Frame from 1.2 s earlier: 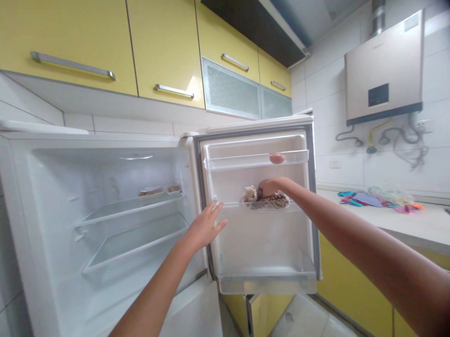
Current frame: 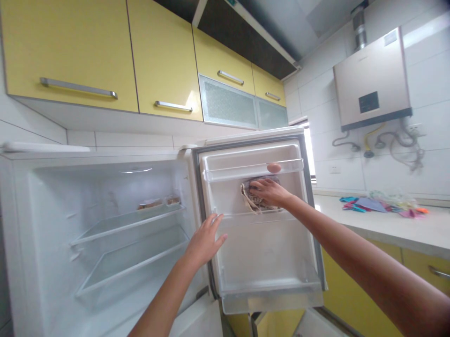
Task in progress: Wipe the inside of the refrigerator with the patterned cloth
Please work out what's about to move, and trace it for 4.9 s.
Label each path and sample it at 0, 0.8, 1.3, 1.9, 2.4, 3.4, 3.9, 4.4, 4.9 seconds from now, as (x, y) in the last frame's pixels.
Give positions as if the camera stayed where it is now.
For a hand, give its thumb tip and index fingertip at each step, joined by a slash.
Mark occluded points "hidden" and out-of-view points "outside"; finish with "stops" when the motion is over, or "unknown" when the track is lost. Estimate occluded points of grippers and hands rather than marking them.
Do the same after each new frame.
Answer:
brown and cream patterned cloth: (259, 195) (251, 193) (219, 195) (273, 192) (268, 192) (202, 206) (206, 167) (244, 170) (227, 171)
left hand: (224, 235)/(223, 216) (225, 237)/(223, 217) (226, 236)/(223, 217) (224, 236)/(222, 216) (225, 237)/(222, 216) (197, 197)/(199, 191) (214, 173)/(205, 162) (258, 176)/(256, 158) (232, 178)/(231, 165)
right hand: (261, 197)/(250, 193) (248, 191)/(257, 187) (222, 200)/(227, 191) (273, 191)/(281, 185) (266, 193)/(273, 186) (216, 190)/(209, 183) (305, 161)/(299, 156) (299, 162)/(297, 156) (297, 159)/(292, 155)

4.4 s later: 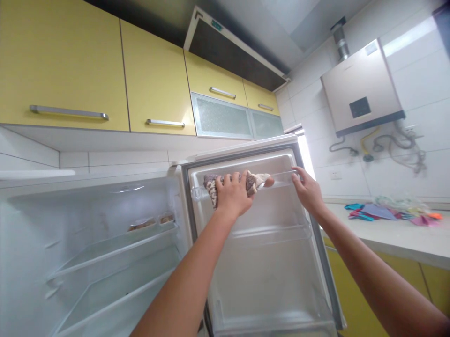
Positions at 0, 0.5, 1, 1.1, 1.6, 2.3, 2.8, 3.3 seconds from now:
brown and cream patterned cloth: (235, 186) (217, 188) (213, 190) (212, 190) (229, 185) (262, 178) (215, 193) (231, 190)
brown egg: (269, 182) (269, 182) (266, 181) (273, 180) (286, 176) stops
left hand: (250, 192)/(246, 172) (223, 195)/(221, 181) (216, 198)/(215, 183) (215, 198)/(215, 184) (239, 188)/(235, 181) (269, 186)/(263, 176) (214, 202)/(215, 183) (242, 211)/(245, 187)
right hand: (293, 175)/(290, 168) (290, 172)/(285, 167) (256, 173)/(262, 186) (263, 173)/(270, 185) (278, 171)/(283, 183) (286, 171)/(279, 174) (286, 171)/(280, 170) (305, 171)/(302, 164)

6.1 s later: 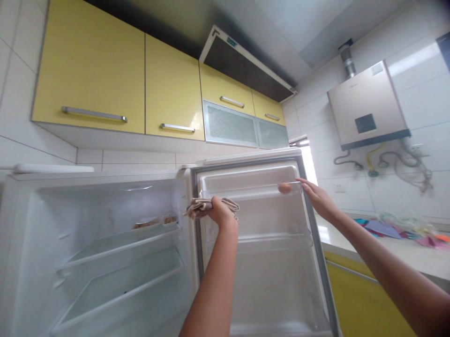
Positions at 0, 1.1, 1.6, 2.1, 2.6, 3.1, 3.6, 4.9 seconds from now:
brown and cream patterned cloth: (211, 207) (264, 173) (248, 179) (230, 186) (226, 199) (201, 211) (236, 208) (213, 199)
left hand: (217, 198)/(216, 199) (273, 169)/(268, 171) unknown

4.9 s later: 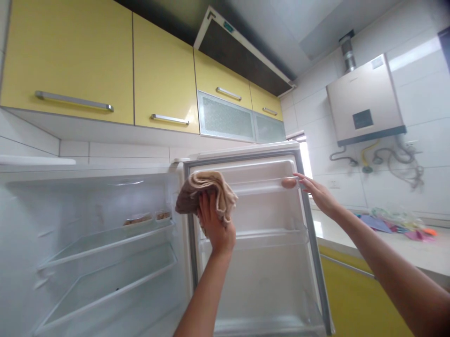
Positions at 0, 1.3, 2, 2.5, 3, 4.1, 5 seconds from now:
brown and cream patterned cloth: (206, 195) (281, 200) (245, 213) (186, 221) outside (149, 334) outside
white refrigerator door: (254, 239) (254, 240) (257, 242) (268, 241) (272, 245) stops
left hand: (228, 208)/(218, 193) (284, 219)/(294, 223) (243, 224)/(250, 225) (184, 240)/(193, 234) outside unknown
right hand: (303, 180)/(293, 175) (301, 189)/(294, 174) (296, 183)/(292, 177) (292, 187)/(298, 174) (237, 241)/(239, 220) (162, 308)/(163, 299) outside

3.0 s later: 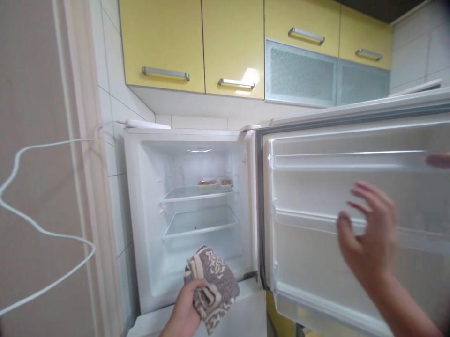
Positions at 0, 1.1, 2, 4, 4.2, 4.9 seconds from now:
brown and cream patterned cloth: (211, 286) (222, 261) (181, 267) (224, 235) (225, 242) (228, 265)
right hand: (342, 218)/(354, 193) (229, 248)/(228, 242) (164, 285)/(168, 270) (218, 237)/(221, 232) (219, 243)/(222, 240) (219, 268)/(224, 261)

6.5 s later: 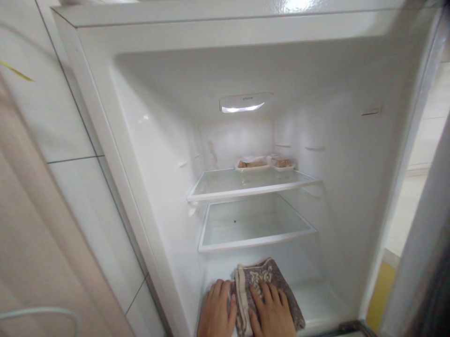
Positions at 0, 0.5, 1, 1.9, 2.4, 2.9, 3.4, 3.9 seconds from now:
brown and cream patterned cloth: (266, 296) (227, 273) (225, 247) (229, 262) (231, 273) (259, 296) (308, 291) (301, 282)
left hand: (229, 299)/(233, 289) (234, 311)/(235, 285) (237, 307)/(234, 285) (224, 304)/(230, 287) (229, 299)/(226, 278) (228, 297)/(226, 280) (226, 294)/(226, 283) (224, 295)/(226, 284)
right hand: (250, 311)/(248, 287) (219, 311)/(210, 286) (214, 252)/(216, 241) unknown

